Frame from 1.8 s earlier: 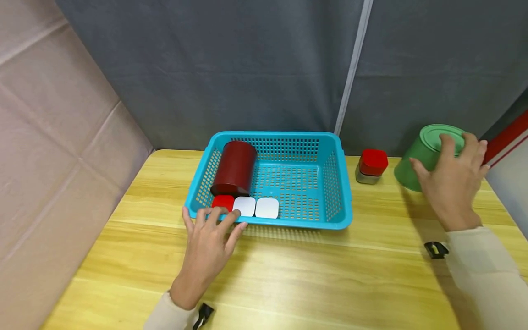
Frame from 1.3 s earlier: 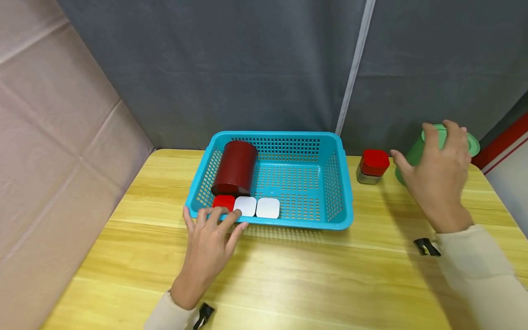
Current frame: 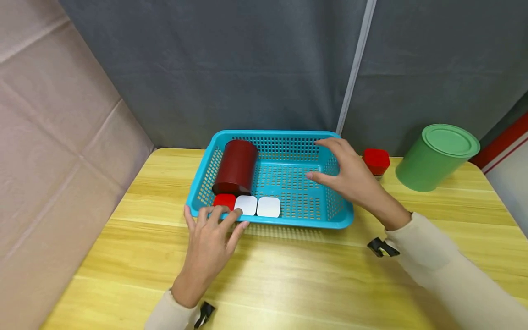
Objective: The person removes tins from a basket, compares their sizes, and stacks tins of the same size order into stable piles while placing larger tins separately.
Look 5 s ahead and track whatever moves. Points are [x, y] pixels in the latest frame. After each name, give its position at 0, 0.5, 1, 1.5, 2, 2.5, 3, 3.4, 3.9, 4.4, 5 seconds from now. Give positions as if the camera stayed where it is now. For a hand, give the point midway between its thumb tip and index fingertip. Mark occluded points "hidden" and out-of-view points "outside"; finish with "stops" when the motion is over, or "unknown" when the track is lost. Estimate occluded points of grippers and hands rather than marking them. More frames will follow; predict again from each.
small square silver tin: [269, 207] [269, 207] [269, 207] [269, 207] [268, 206] [269, 206] [271, 207] [269, 207] [270, 207] [271, 203] [276, 195]
right hand: [312, 159] [283, 173] [269, 187] [267, 197] [266, 205] [267, 207] [269, 210] [268, 210] [269, 208] [270, 204] [275, 191]

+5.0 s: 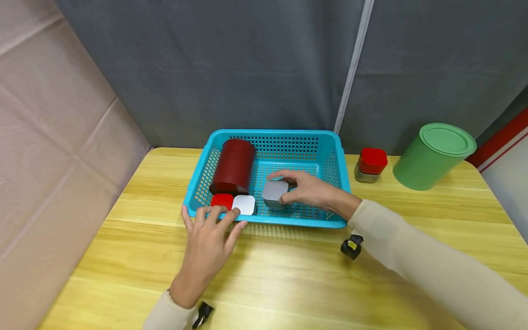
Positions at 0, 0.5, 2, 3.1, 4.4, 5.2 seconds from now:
small square silver tin: [275, 194] [288, 188] [368, 156] [379, 150] stops
right hand: [273, 191] [287, 186] [369, 152] [379, 146] [378, 146] [370, 131]

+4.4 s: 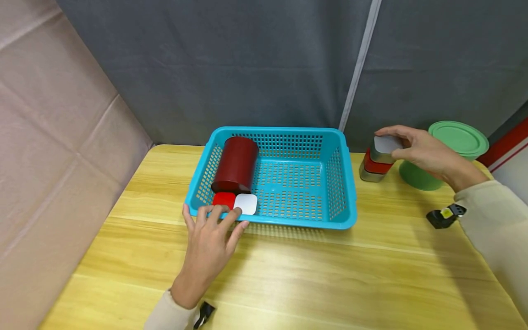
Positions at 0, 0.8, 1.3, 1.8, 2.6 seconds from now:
right hand: [384, 144] [376, 129] [353, 120] [320, 117] [278, 116]

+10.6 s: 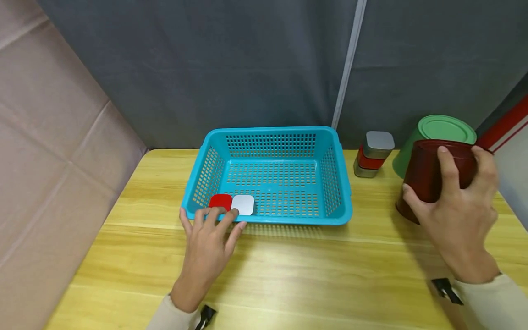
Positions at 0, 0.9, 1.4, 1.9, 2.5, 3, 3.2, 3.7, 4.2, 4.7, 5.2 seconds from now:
large dark red cylindrical tin: [435, 182] [441, 192] [450, 195] [454, 194] [453, 186] stops
right hand: [430, 169] [439, 179] [445, 181] [447, 184] [458, 185] [462, 185] [460, 185] [450, 182] [408, 177] [359, 160] [320, 148]

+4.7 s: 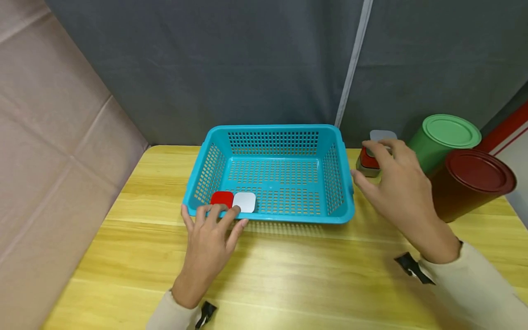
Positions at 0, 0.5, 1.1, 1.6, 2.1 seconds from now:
right hand: [362, 159] [323, 146] [286, 138] [265, 138] [250, 150]

